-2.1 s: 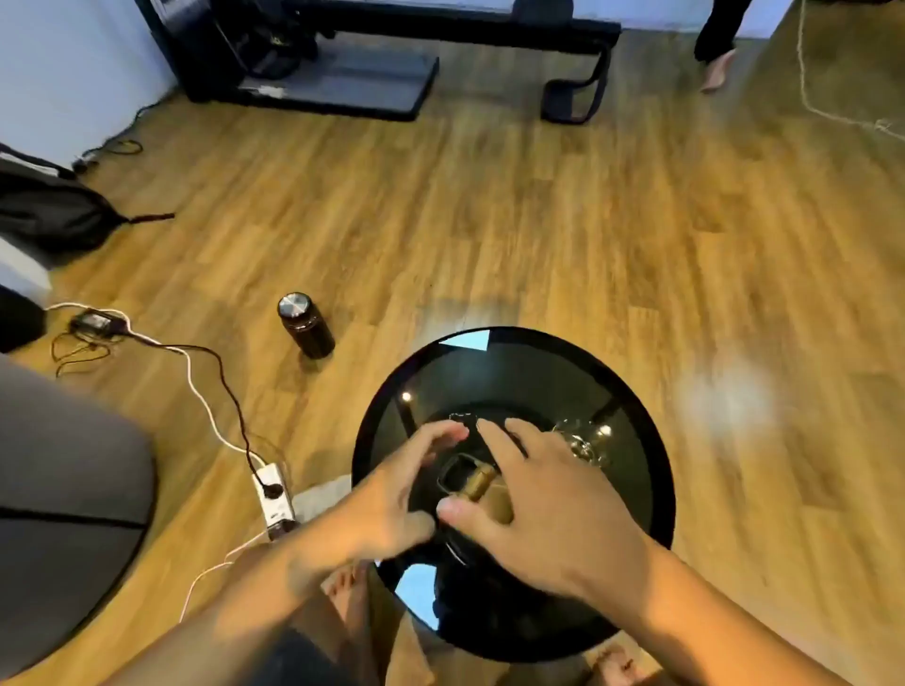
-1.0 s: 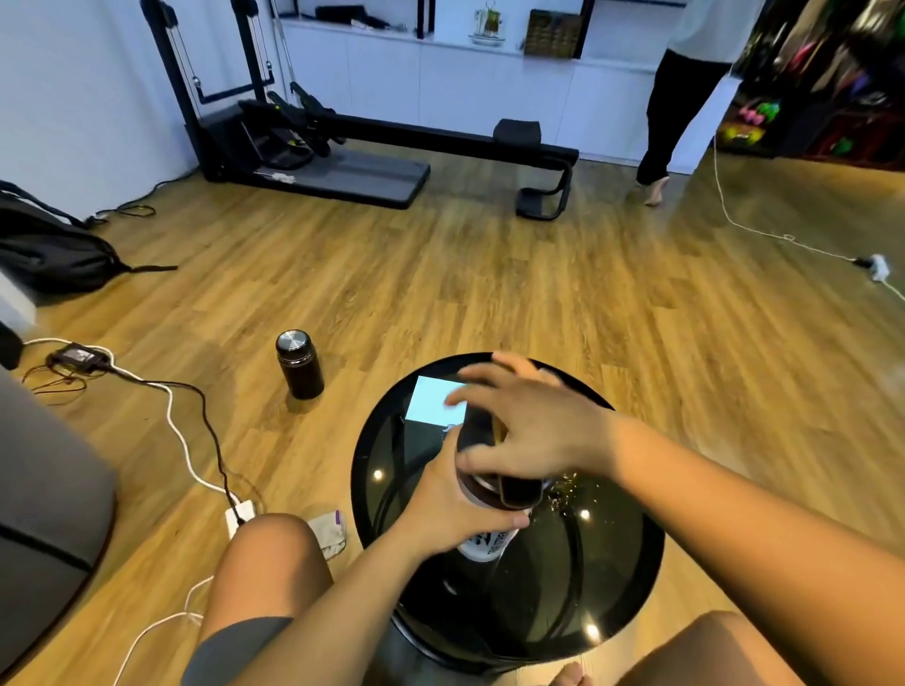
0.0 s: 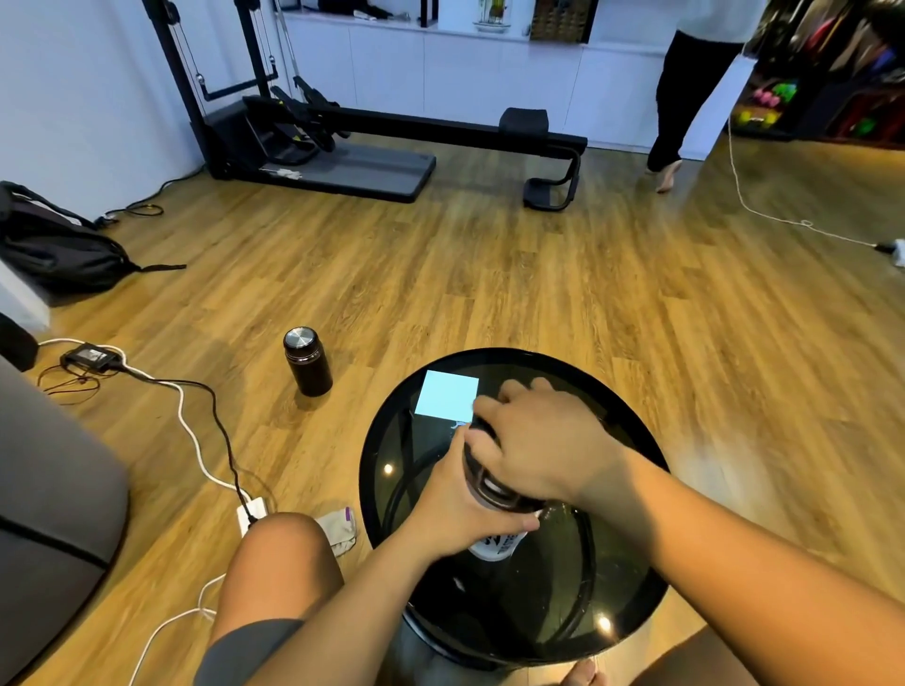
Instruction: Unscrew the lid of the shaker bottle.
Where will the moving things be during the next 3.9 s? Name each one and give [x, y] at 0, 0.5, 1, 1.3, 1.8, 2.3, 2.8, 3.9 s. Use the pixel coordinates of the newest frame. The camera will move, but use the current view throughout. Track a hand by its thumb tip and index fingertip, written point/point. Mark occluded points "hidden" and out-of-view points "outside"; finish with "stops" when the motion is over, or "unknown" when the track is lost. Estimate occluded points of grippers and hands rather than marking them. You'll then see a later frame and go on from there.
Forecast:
left hand: [530, 523]/[499, 435] [533, 524]/[501, 436] [527, 527]/[507, 460] [525, 522]/[495, 437] [525, 524]/[501, 447] [533, 522]/[505, 448] [532, 524]/[507, 445] [533, 520]/[504, 434]
right hand: [470, 439]/[477, 416] [465, 431]/[486, 414] [434, 471]/[458, 468] [468, 425]/[485, 395] [443, 454]/[463, 436] [439, 454]/[462, 452] [430, 466]/[460, 460] [437, 421]/[446, 413]

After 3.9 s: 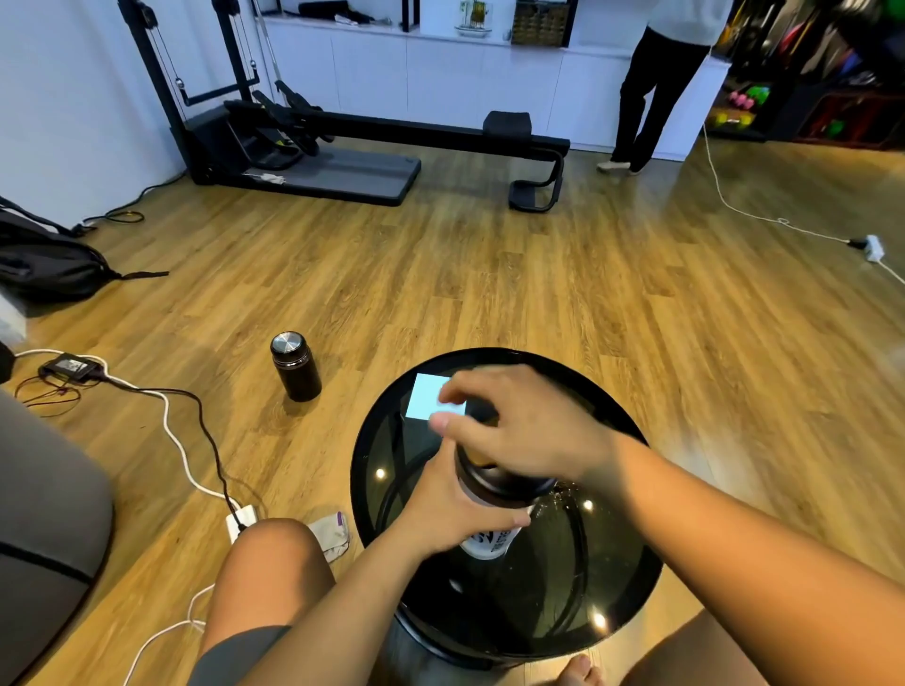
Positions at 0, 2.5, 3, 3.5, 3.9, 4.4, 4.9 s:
translucent plastic shaker bottle: [486, 535] hidden hidden [491, 539] [490, 537] [501, 486] [507, 470]
black shaker lid with gold flip cap: [502, 455] [497, 455] [497, 458] [498, 460] [499, 458] [577, 421] [603, 524]
right hand: [426, 419]/[435, 411] [419, 461]/[429, 421] unknown

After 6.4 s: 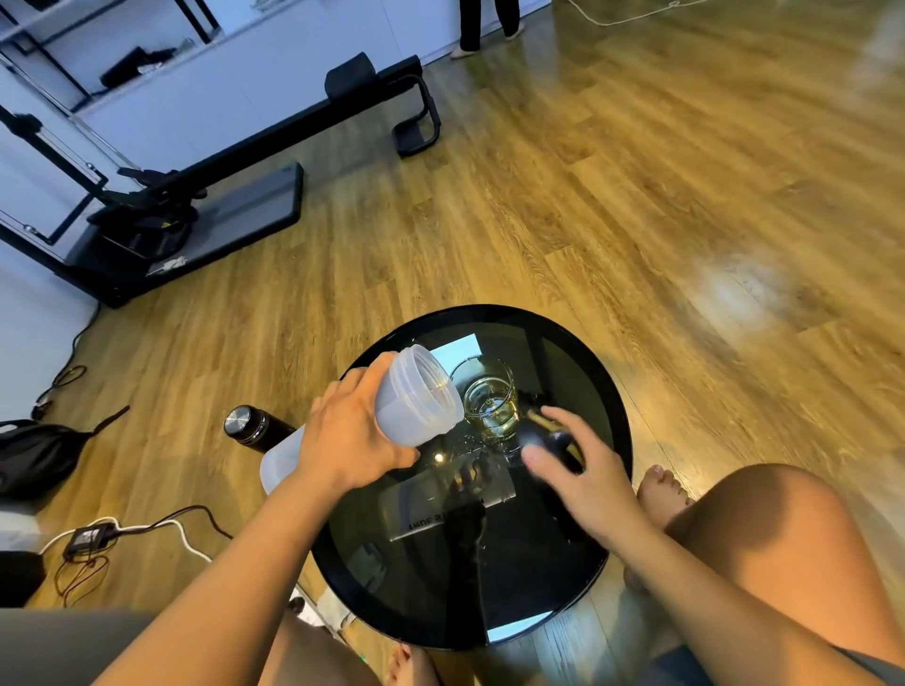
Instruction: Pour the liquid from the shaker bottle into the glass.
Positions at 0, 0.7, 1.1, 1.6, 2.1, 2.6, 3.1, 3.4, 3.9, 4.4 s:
translucent plastic shaker bottle: [365, 421] [363, 419] [361, 416] [361, 414] [359, 411] stops
right hand: [522, 444]/[531, 411] [580, 404]/[543, 417] stops

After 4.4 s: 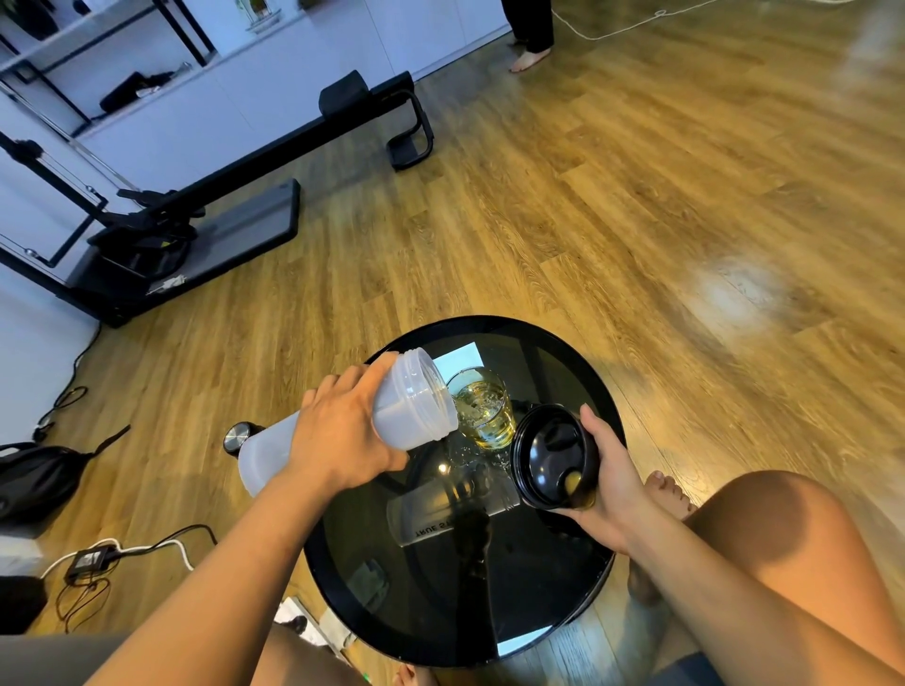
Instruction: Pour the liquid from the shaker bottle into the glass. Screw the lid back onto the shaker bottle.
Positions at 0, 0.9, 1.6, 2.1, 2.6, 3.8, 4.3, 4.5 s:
translucent plastic shaker bottle: [351, 421] [348, 412] [344, 409] [349, 355] [361, 337] [353, 356] [357, 428] [374, 511]
black shaker lid with gold flip cap: [554, 457] [554, 456] [554, 456] [556, 454] [556, 453] [556, 453] [558, 469] [527, 487]
left hand: [404, 459]/[395, 356] [403, 450]/[396, 346] [400, 447]/[398, 344] [393, 408]/[428, 312] [394, 398]/[450, 315] [395, 410]/[428, 316] [409, 457]/[326, 382] [426, 535]/[335, 459]
right hand: [574, 414]/[531, 428] [573, 414]/[532, 427] [574, 414]/[533, 426] [578, 410]/[532, 422] [575, 410]/[532, 423] [578, 409]/[534, 422] [569, 425]/[537, 439] [506, 448]/[499, 443]

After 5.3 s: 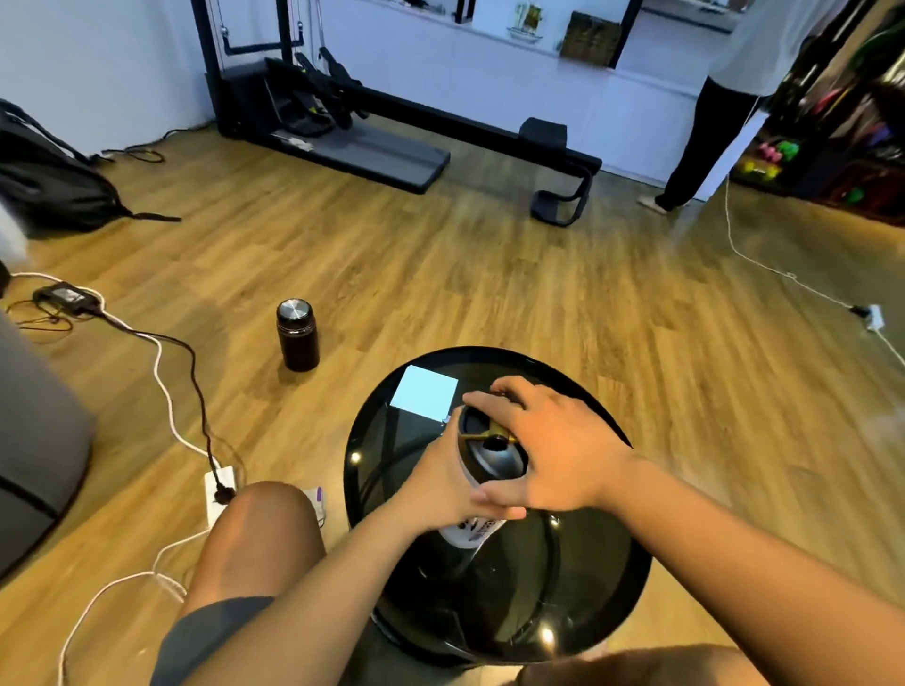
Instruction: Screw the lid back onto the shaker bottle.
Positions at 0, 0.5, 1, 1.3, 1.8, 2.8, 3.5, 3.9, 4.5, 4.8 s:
translucent plastic shaker bottle: [474, 512] [474, 486] [476, 505] [493, 491] [486, 506] [482, 507] [479, 507] [480, 508] [482, 514] [480, 517]
black shaker lid with gold flip cap: [501, 444] [489, 431] [489, 418] [505, 438] [506, 435] [498, 438] stops
left hand: [522, 516]/[495, 417] [524, 512]/[478, 403] [527, 484]/[480, 415] [534, 495]/[476, 413] [527, 497]/[480, 417] [526, 497]/[475, 431] [524, 498]/[481, 422] stops
right hand: [475, 492]/[463, 391] [463, 477]/[460, 392] [451, 440]/[477, 377] [500, 371]/[546, 409] [484, 405]/[514, 391] [457, 434]/[493, 381] [476, 414]/[503, 371] [481, 465]/[484, 383] [451, 445]/[480, 387] [455, 439]/[469, 386]

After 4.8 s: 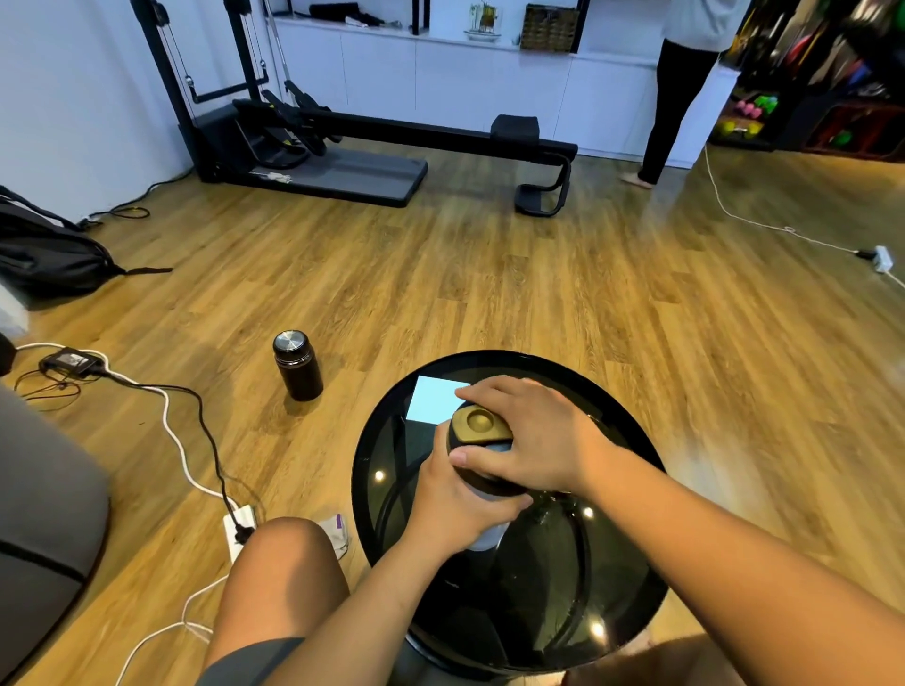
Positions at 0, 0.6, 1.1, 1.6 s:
left hand: [530, 499]/[476, 422] [520, 513]/[486, 428] stops

